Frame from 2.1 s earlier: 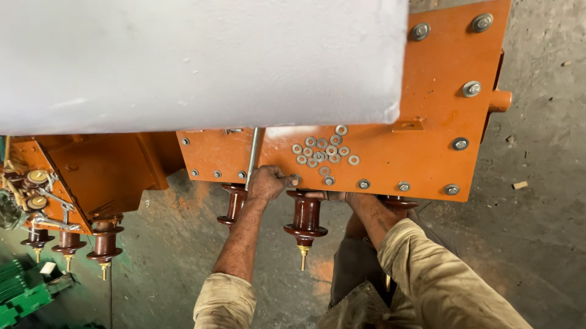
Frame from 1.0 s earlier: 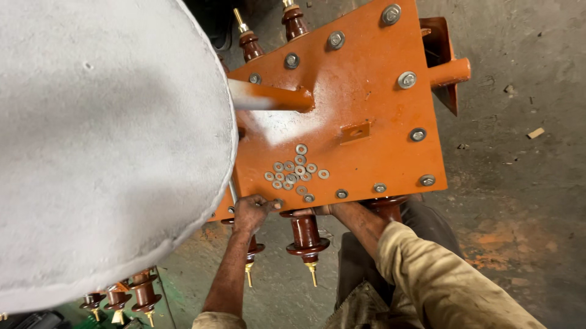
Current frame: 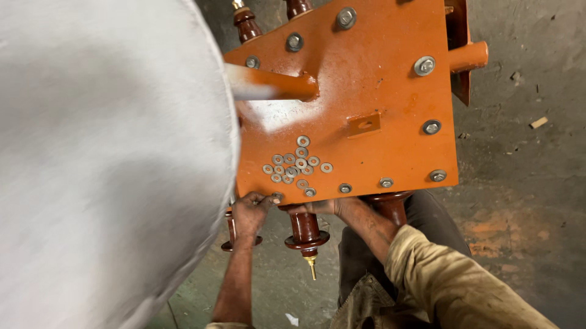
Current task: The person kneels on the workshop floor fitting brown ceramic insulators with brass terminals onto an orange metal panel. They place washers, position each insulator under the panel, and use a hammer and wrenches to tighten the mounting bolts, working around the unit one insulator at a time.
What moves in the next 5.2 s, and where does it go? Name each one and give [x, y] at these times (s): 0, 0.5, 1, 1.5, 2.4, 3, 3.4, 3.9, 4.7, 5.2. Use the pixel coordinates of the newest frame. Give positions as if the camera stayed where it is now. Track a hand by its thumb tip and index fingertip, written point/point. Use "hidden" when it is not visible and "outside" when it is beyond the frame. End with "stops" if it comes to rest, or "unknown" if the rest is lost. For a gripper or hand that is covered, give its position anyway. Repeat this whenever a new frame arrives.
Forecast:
steel hex bolt: [277, 198] [278, 195] [278, 195] [285, 198] [300, 168] [293, 170] [289, 172] hidden hidden hidden
left hand: [275, 199]/[267, 204] [272, 194]/[282, 201] [296, 185]/[303, 191] [305, 174]/[315, 192] [291, 163]/[311, 168] [280, 164]/[304, 163] [276, 168]/[296, 167] [270, 171]/[293, 165] [267, 171]/[289, 167] [271, 169]/[293, 167]
right hand: [306, 165]/[286, 178] [312, 161]/[293, 174] [350, 171]/[344, 169] [302, 184]/[301, 178] [311, 156]/[324, 152] [295, 168]/[300, 152] [295, 166]/[297, 150] [294, 165]/[302, 147] [294, 164]/[298, 151] [289, 169]/[294, 155]

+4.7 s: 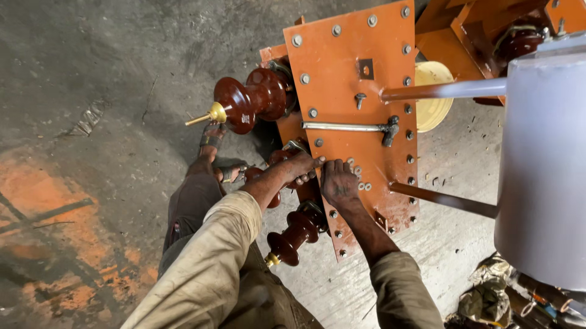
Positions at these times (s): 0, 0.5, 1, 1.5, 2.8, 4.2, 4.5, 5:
steel ball-peen hammer: [354, 128] [354, 128] [354, 128] [354, 128] [361, 135] [355, 110] stops
left hand: [332, 155]/[326, 168] [329, 156]/[323, 169] [331, 154]/[323, 168] [329, 156]/[323, 166] [302, 145]/[305, 125] [295, 136]/[304, 121] stops
right hand: [322, 169]/[329, 169] [322, 167]/[328, 167] [325, 162]/[332, 168] [321, 164]/[327, 170] [274, 146]/[275, 153] [304, 136]/[310, 130] stops

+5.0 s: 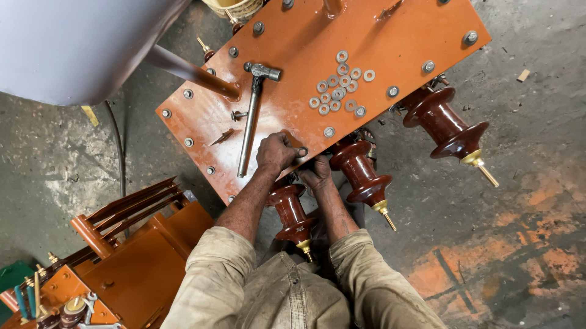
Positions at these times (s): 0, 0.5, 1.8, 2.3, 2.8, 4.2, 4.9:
left hand: [305, 155]/[290, 151] [303, 154]/[287, 153] [306, 154]/[291, 151] [307, 154]/[292, 150] [309, 153]/[293, 149] [309, 151]/[294, 149] [283, 165]/[275, 164]
right hand: [306, 145]/[300, 138] [306, 147]/[302, 143] [305, 142]/[297, 138] [310, 140]/[299, 137] [310, 144]/[302, 136] [305, 139]/[294, 137] [301, 161]/[294, 153]

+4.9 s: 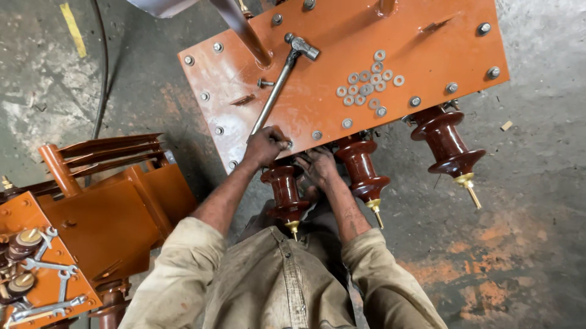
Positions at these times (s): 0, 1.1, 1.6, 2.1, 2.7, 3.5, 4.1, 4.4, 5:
left hand: [290, 146]/[282, 143] [292, 153]/[279, 146] [255, 170]/[259, 177] [256, 144]/[263, 162] [253, 158]/[251, 160] [263, 152]/[265, 136] stops
right hand: [307, 146]/[303, 137] [290, 139]/[284, 139] [312, 158]/[307, 160] [305, 184]/[300, 186] [256, 181]/[251, 179] [270, 151]/[267, 146] stops

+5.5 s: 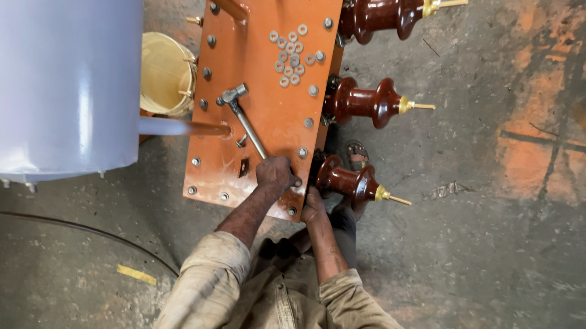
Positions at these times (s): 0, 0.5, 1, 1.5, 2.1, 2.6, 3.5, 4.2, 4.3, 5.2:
left hand: [299, 185]/[285, 173] [300, 185]/[285, 174] [299, 187]/[286, 175] [300, 186]/[285, 175] [299, 183]/[285, 172] [280, 190]/[284, 193] [251, 195]/[260, 205] [194, 195]/[203, 201] [183, 188]/[197, 191] [209, 178]/[208, 189]
right hand: [298, 176]/[290, 174] [301, 179]/[292, 175] [298, 179]/[292, 177] [297, 176]/[291, 174] [298, 178]/[292, 173] [294, 208]/[284, 198] [279, 222]/[271, 219] [261, 190]/[248, 176] [260, 184]/[244, 172] [291, 172]/[303, 167]

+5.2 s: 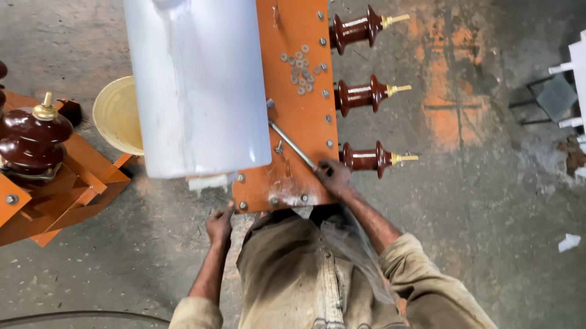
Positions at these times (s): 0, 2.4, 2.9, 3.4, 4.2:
pile of steel washers: [301, 69] hidden hidden [277, 82] [286, 89]
left hand: [232, 201]/[232, 213] outside [349, 299]/[349, 296] [296, 129]/[303, 117] [296, 110]/[289, 110]

